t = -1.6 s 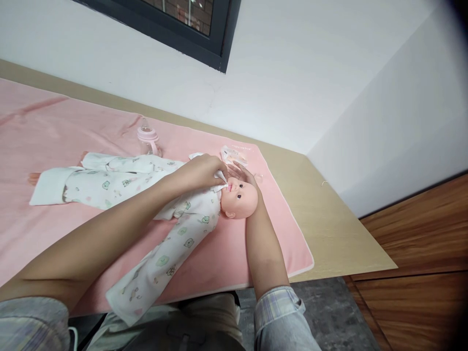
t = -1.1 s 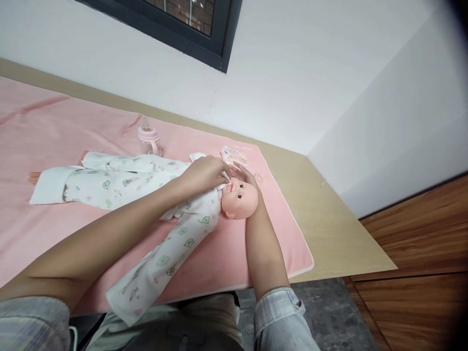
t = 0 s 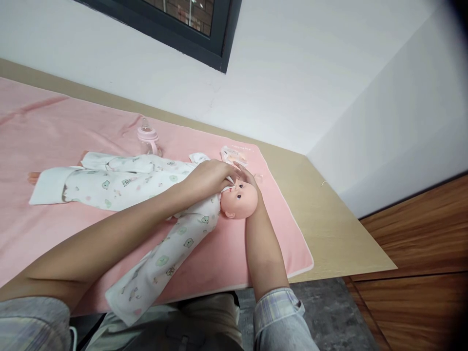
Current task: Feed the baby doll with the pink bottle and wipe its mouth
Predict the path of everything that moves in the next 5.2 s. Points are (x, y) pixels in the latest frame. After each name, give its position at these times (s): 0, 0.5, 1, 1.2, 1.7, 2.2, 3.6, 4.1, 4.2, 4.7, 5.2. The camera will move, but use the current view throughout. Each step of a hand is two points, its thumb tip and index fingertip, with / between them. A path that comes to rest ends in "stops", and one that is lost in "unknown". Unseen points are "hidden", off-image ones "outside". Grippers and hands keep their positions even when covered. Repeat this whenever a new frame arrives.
pink baby bottle: (148, 139) (148, 139) (148, 139) (148, 139) (148, 139) (148, 139) (147, 138) (140, 133) (140, 127) (194, 133) (212, 146)
folded white wipe: (229, 182) (224, 174) (207, 150) (204, 150) (203, 148) (243, 149) (234, 154) (234, 154) (234, 154) (234, 154) hidden
clear bottle cap: (258, 178) (258, 178) (258, 178) (258, 178) (258, 178) (258, 178) (257, 175) (257, 178) (257, 178) (255, 137) (227, 135)
left hand: (226, 182)/(232, 188) (226, 169)/(229, 171) (212, 146)/(214, 145) (206, 143)/(210, 142) (206, 144)/(208, 144) (154, 99)/(158, 107) (151, 150)/(147, 132) (152, 137)/(142, 121) (153, 131)/(143, 114) (197, 147)/(203, 122) (216, 159)/(219, 129)
right hand: (240, 165)/(234, 161) (241, 165)/(235, 161) (232, 166)/(221, 160) (215, 173)/(204, 164) (213, 172)/(204, 162) (248, 151)/(247, 144) (256, 176)/(266, 166) (254, 178)/(267, 171) (254, 176)/(267, 169) (247, 140)/(261, 125) (213, 146)/(230, 115)

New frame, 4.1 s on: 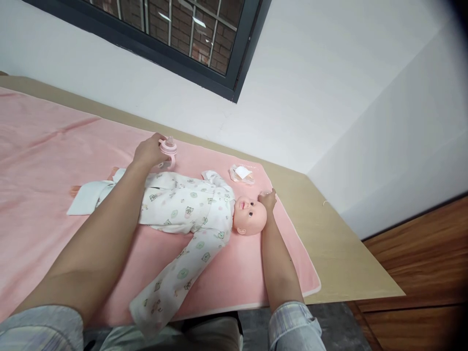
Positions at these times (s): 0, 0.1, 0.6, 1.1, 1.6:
pink baby bottle: (167, 153) (169, 148) (218, 157) (233, 169) (242, 166)
clear bottle cap: (263, 195) (264, 195) (268, 162) (250, 162) (260, 161)
left hand: (175, 156)/(168, 143) (178, 152)/(171, 138) (219, 168)/(224, 147) (235, 180)/(238, 154) (243, 179)/(244, 151)
right hand: (261, 195)/(272, 188) (260, 194)/(272, 187) (260, 163)/(272, 150) (236, 170)/(249, 144) (242, 166)/(272, 144)

